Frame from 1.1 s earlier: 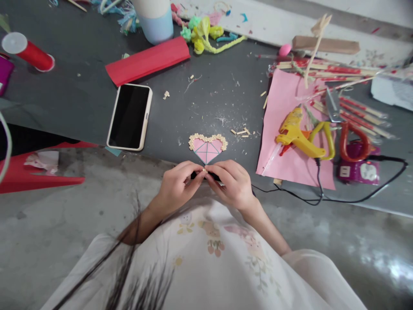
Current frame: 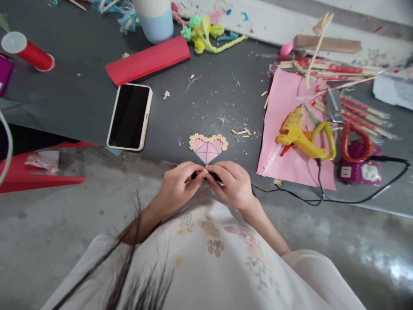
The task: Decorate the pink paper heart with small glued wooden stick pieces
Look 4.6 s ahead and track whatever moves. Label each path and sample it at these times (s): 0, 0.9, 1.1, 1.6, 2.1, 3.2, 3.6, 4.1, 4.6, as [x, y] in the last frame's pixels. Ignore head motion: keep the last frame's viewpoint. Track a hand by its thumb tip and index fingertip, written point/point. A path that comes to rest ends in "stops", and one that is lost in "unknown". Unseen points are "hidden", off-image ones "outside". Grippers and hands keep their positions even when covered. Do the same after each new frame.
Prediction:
small cluster of wooden stick pieces: [206, 171] [206, 170] [206, 170] [206, 171] [205, 171] [205, 168] [204, 166] [198, 161] [195, 153]
left hand: [205, 175]/[204, 174] [206, 174]/[204, 174] [206, 174]/[205, 173] [206, 173]/[204, 172] [204, 175]/[204, 173] [204, 172]/[204, 171] [204, 168]/[204, 170] [195, 164]/[198, 165] [185, 158]/[190, 154]
right hand: [209, 175]/[207, 169] [209, 174]/[206, 169] [209, 174]/[206, 169] [209, 174]/[206, 169] [208, 175]/[205, 169] [209, 173]/[205, 167] [209, 170]/[206, 164] [202, 163]/[198, 161] [201, 154]/[197, 153]

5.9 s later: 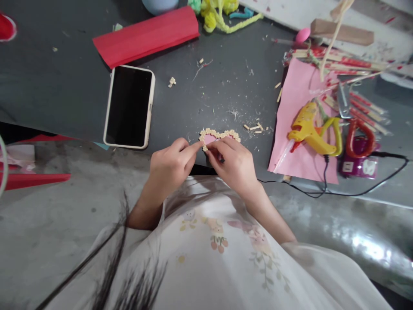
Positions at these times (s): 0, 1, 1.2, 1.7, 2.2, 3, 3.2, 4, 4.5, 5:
yellow hot glue gun: [307, 128] [307, 128] [307, 128] [304, 125] [304, 125] [334, 127] [322, 130] [280, 144] [289, 141] [291, 148]
small cluster of wooden stick pieces: [205, 148] [214, 146] hidden hidden hidden hidden hidden hidden [213, 152] [226, 156]
left hand: [193, 153]/[203, 143] [207, 156]/[215, 147] [222, 159]/[233, 151] [235, 171]/[237, 168] [208, 154]/[200, 152] [214, 157]/[205, 151] [209, 156]/[198, 152] [207, 149]/[196, 150] [217, 155]/[210, 152] [226, 160]/[223, 157]
right hand: [210, 150]/[209, 151] [241, 154]/[235, 153] [277, 151]/[270, 151] [307, 142]/[316, 131] [305, 141]/[312, 138] [336, 142]/[319, 147] [310, 155]/[299, 145] [282, 167]/[263, 161] [288, 161]/[274, 167] [291, 167]/[276, 175]

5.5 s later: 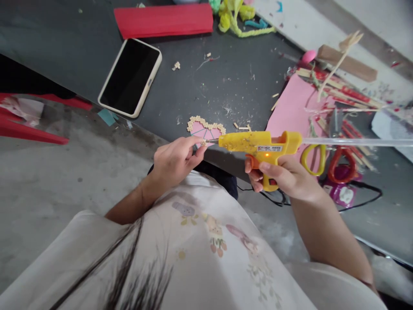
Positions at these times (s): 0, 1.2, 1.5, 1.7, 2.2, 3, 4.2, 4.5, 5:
yellow hot glue gun: [262, 146] [262, 144] [262, 144] [261, 144] [261, 141] [259, 131] [257, 135] stops
small cluster of wooden stick pieces: [204, 144] [202, 142] [203, 141] [203, 141] [196, 140] [191, 135] stops
left hand: [203, 145]/[202, 143] [201, 146]/[200, 141] [201, 146]/[200, 142] [201, 147]/[200, 142] [197, 143]/[193, 141] [191, 139]/[186, 138] [188, 138]/[189, 130] stops
right hand: [257, 165]/[247, 174] [257, 164]/[248, 174] [257, 163]/[248, 173] [257, 162]/[247, 172] [255, 159]/[245, 167] [254, 149]/[242, 155] [251, 153]/[238, 159] stops

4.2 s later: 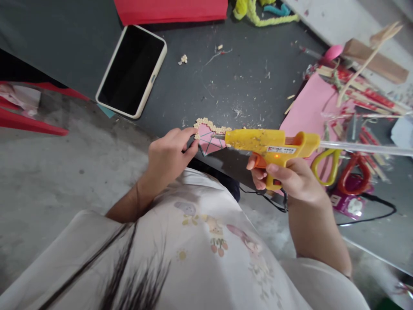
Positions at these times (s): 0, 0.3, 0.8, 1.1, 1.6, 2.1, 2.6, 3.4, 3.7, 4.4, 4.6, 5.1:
yellow hot glue gun: [272, 146] [272, 147] [271, 147] [270, 147] [269, 146] [267, 148] [267, 147] [246, 140] stops
right hand: [264, 166]/[248, 169] [264, 165]/[249, 169] [264, 164]/[248, 169] [263, 165]/[248, 169] [262, 164]/[248, 170] [261, 166]/[248, 169] [258, 164]/[242, 164] [233, 149]/[224, 152] stops

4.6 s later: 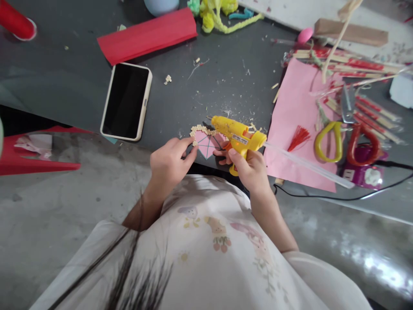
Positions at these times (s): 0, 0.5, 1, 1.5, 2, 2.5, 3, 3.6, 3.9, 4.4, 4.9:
yellow hot glue gun: [238, 136] [238, 136] [243, 135] [243, 136] [243, 135] [244, 135] [245, 135] [249, 134] stops
right hand: [228, 148]/[221, 154] [229, 148]/[222, 156] [233, 148]/[224, 153] [233, 148]/[226, 154] [233, 148]/[226, 154] [233, 148]/[226, 154] [234, 148]/[226, 152] [238, 146]/[231, 151] [238, 146]/[233, 153] [239, 147]/[232, 152] [238, 147]/[229, 149]

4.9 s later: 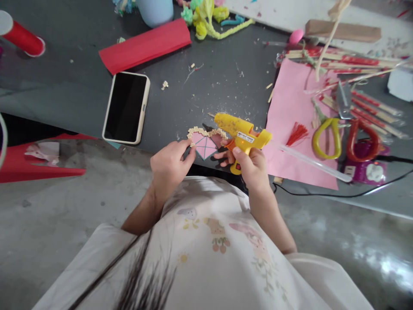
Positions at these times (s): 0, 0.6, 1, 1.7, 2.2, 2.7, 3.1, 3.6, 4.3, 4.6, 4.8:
yellow hot glue gun: [243, 133] [243, 134] [243, 135] [244, 134] [244, 135] [243, 135] [244, 136] [244, 136] [263, 136] stops
left hand: [192, 148]/[190, 143] [192, 147]/[191, 142] [192, 148]/[190, 143] [190, 153]/[188, 145] [185, 155]/[186, 158] [185, 148]/[185, 148] [182, 145]/[178, 141] [201, 175]/[200, 177] [207, 159]/[203, 157] [205, 157]/[202, 156] [205, 156]/[201, 155]
right hand: [233, 147]/[226, 149] [233, 147]/[227, 153] [233, 147]/[227, 153] [235, 147]/[228, 153] [234, 148]/[227, 151] [234, 148]/[227, 152] [234, 148]/[229, 157] [236, 148]/[228, 154] [251, 149]/[239, 145] [252, 147]/[242, 150] [250, 146]/[239, 146]

